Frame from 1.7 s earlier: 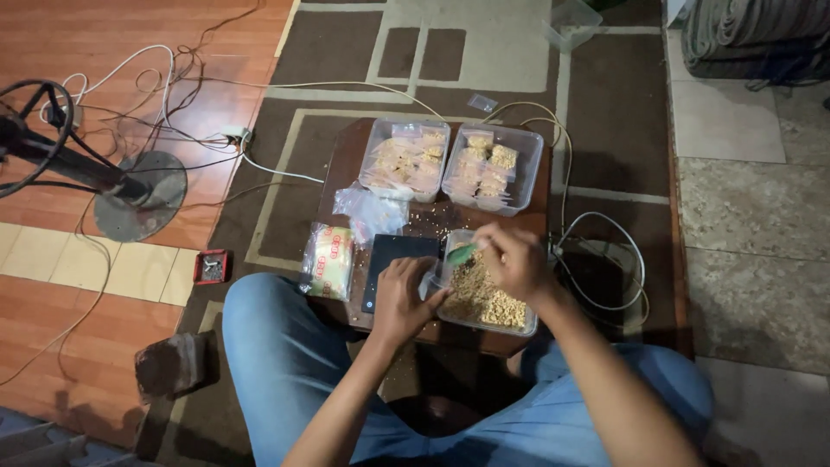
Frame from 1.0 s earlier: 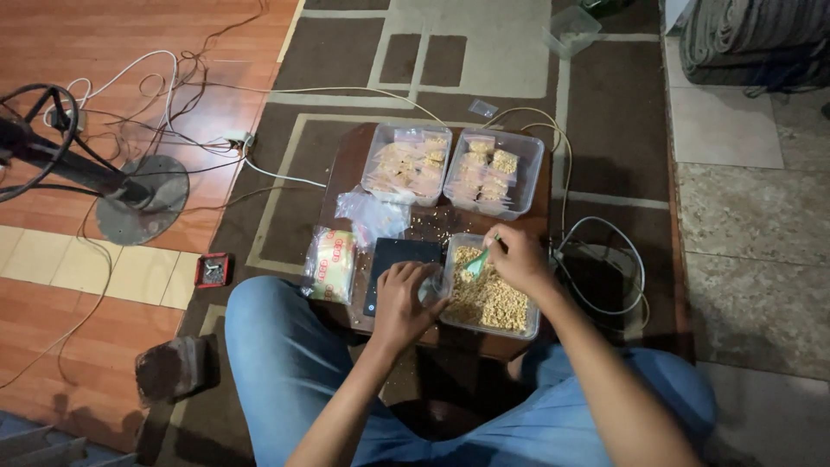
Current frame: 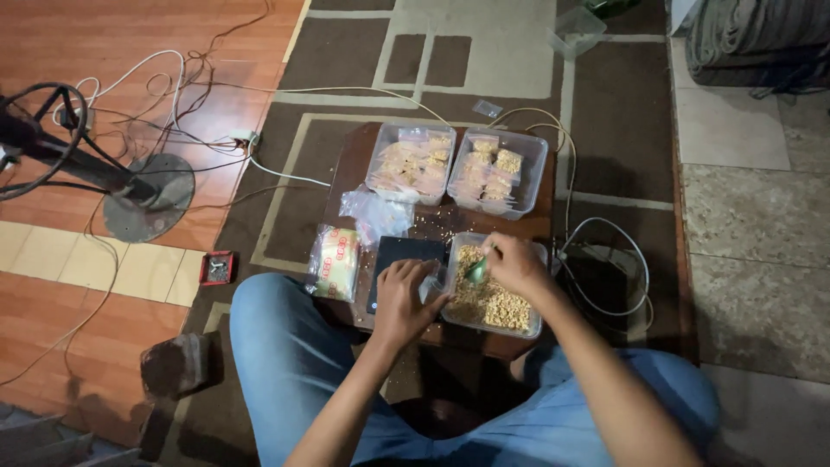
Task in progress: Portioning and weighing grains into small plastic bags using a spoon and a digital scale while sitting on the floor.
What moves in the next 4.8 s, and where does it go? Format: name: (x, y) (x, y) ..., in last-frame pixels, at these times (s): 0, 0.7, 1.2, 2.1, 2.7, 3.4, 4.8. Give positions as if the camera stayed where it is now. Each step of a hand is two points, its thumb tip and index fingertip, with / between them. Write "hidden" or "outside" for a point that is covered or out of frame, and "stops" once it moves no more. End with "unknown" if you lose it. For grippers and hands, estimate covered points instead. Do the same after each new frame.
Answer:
green plastic spoon: (479, 269) (472, 251) (480, 267) (483, 257) (483, 254) (476, 247) (477, 247)
right hand: (489, 256)/(483, 256) (488, 235)/(480, 235) (488, 254)/(485, 254) (493, 238)/(489, 241) (500, 235)/(491, 237) stops

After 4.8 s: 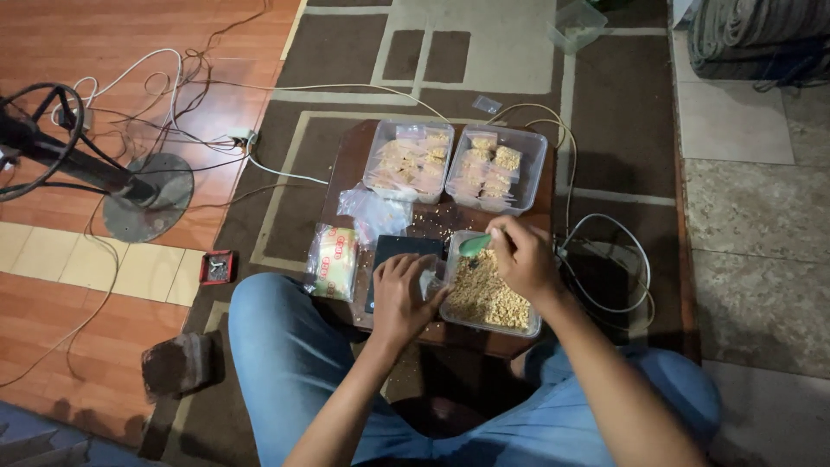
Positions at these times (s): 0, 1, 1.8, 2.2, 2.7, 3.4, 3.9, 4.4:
green plastic spoon: (476, 244) (474, 255) (466, 275) (481, 257) (452, 269) (476, 269) (452, 272) (468, 277)
right hand: (494, 229)/(485, 232) (489, 234)/(479, 237) (473, 263)/(467, 264) (495, 234)/(486, 238) (475, 260)/(466, 256) (487, 255)/(482, 253) (468, 264)/(453, 260) (477, 268)/(469, 264)

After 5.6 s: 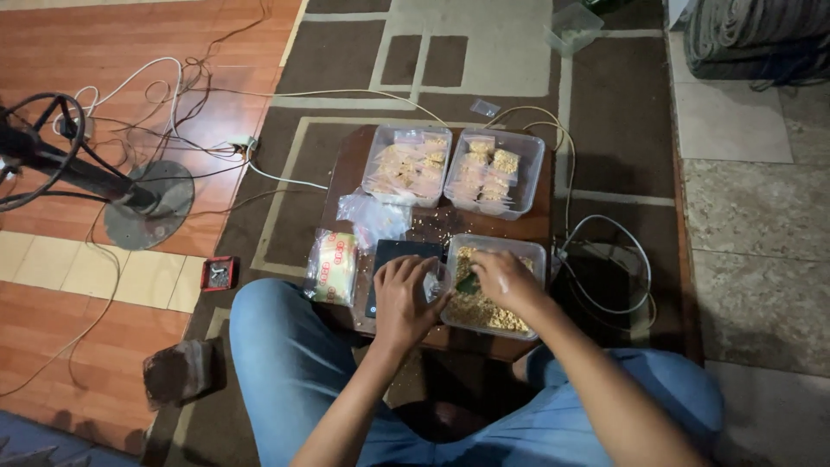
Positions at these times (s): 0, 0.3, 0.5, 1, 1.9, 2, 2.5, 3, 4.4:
green plastic spoon: (468, 280) (478, 269) (482, 261) (467, 261) (484, 259) (480, 260) (479, 253) (482, 269) (468, 251)
small clear zip bag: (433, 283) (435, 285) (434, 286) (434, 286) (440, 287) (440, 287) (436, 285) (436, 286) (410, 273)
left hand: (451, 294)/(435, 261) (450, 299)/(435, 265) (449, 304)/(438, 268) (451, 297)/(436, 266) (455, 303)/(442, 269) (458, 303)/(444, 269) (455, 293)/(438, 264) (452, 300)/(440, 267) (420, 287)/(405, 242)
right hand: (476, 268)/(470, 268) (488, 256)/(483, 255) (497, 243)/(491, 246) (490, 250)/(482, 251) (503, 240)/(493, 242) (498, 240)/(489, 244) (493, 244)/(485, 240) (494, 251)/(488, 253) (485, 245)/(478, 245)

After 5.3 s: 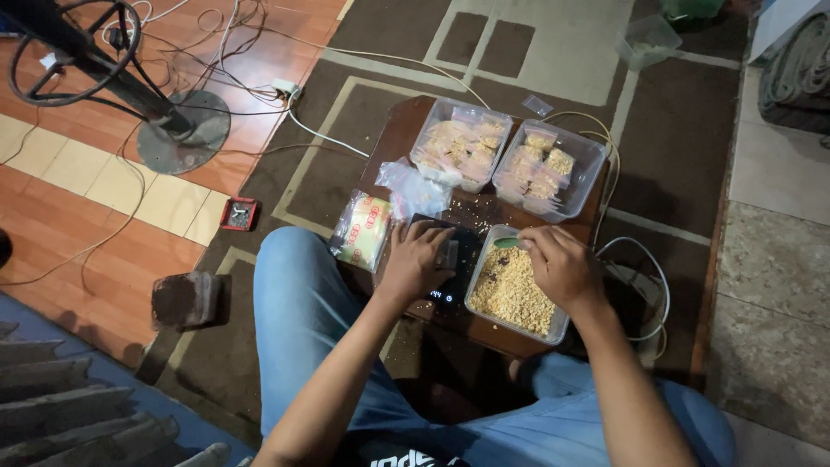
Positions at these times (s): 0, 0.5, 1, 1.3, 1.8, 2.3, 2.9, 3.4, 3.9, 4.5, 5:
green plastic spoon: (510, 243) (512, 257) (502, 268) (509, 264) (493, 254) (503, 266) (488, 260) (500, 268) (502, 255) (494, 276) (523, 252)
small clear zip bag: (446, 254) (446, 254) (458, 258) (460, 264) (464, 266) (465, 267) (468, 268) (468, 266) (469, 270) (466, 266) (472, 268)
left hand: (449, 277)/(453, 230) (447, 269)/(454, 227) (471, 277)/(469, 242) (474, 281)/(476, 247) (479, 280)/(477, 236) (478, 281)/(478, 234) (479, 281)/(481, 229) (478, 280)/(479, 228) (480, 283)/(483, 232) (475, 277)/(478, 225) (478, 282)/(483, 230)
right hand: (527, 241)/(519, 237) (525, 246)/(519, 247) (511, 256)/(502, 256) (532, 247)/(524, 249) (520, 248)/(511, 244) (522, 255)/(516, 254) (511, 252)/(502, 252) (518, 262)/(510, 261) (523, 242)/(513, 240) (512, 267)/(505, 267) (545, 238)/(534, 239)

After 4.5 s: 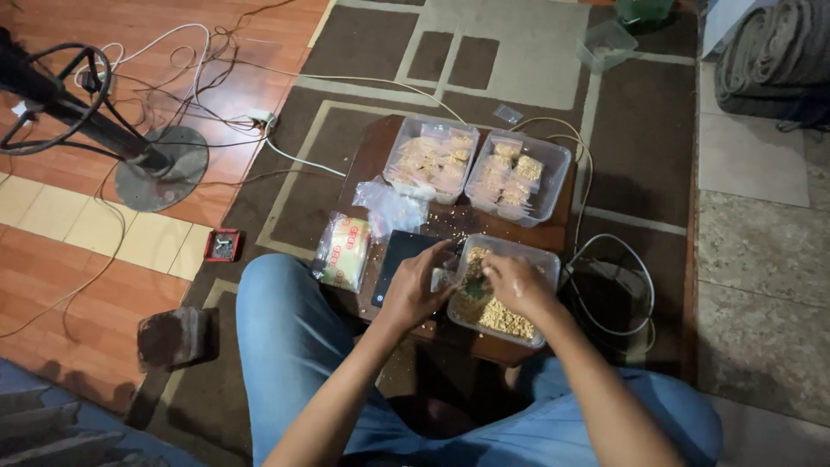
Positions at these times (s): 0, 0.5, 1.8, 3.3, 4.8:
green plastic spoon: (475, 284) (499, 259) (483, 251) hidden (507, 267)
small clear zip bag: (444, 276) (450, 278) (420, 261) (449, 264) (418, 452)
left hand: (454, 286)/(451, 236) (457, 291)/(457, 240) (436, 281)/(425, 237) (470, 265)/(446, 248) outside/(410, 462)
right hand: (490, 274)/(484, 274) (519, 243)/(509, 245) (501, 246)/(493, 244) (459, 287)/(451, 243) (433, 458)/(434, 465)

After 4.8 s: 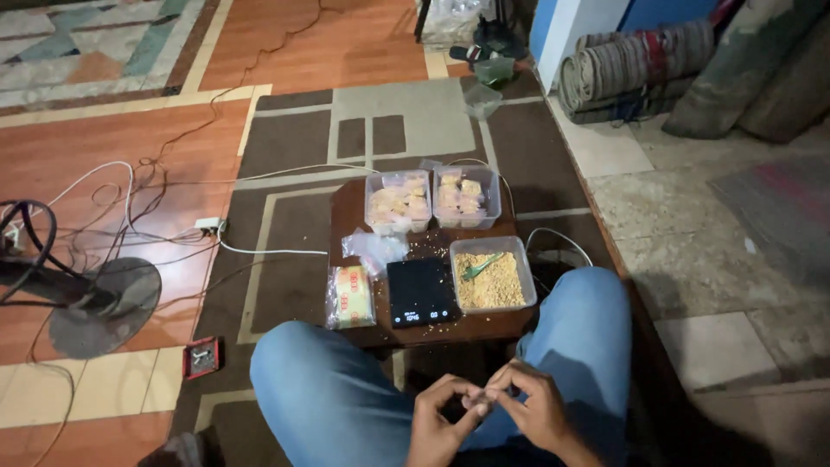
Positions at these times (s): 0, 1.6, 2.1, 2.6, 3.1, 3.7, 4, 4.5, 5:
small clear zip bag: (480, 400) (457, 163) (452, 184) (448, 177) (441, 168) stops
small clear zip bag: hidden hidden hidden hidden (366, 247) (380, 239) (392, 257) (400, 278) (417, 283)
right hand: (493, 396)/(497, 399) (467, 174)/(466, 170) (463, 201)/(464, 178) (435, 183)/(435, 166) (373, 250)/(371, 248) (382, 232)/(384, 233) (396, 256)/(396, 254) (413, 262)/(396, 260) (416, 276)/(414, 274)

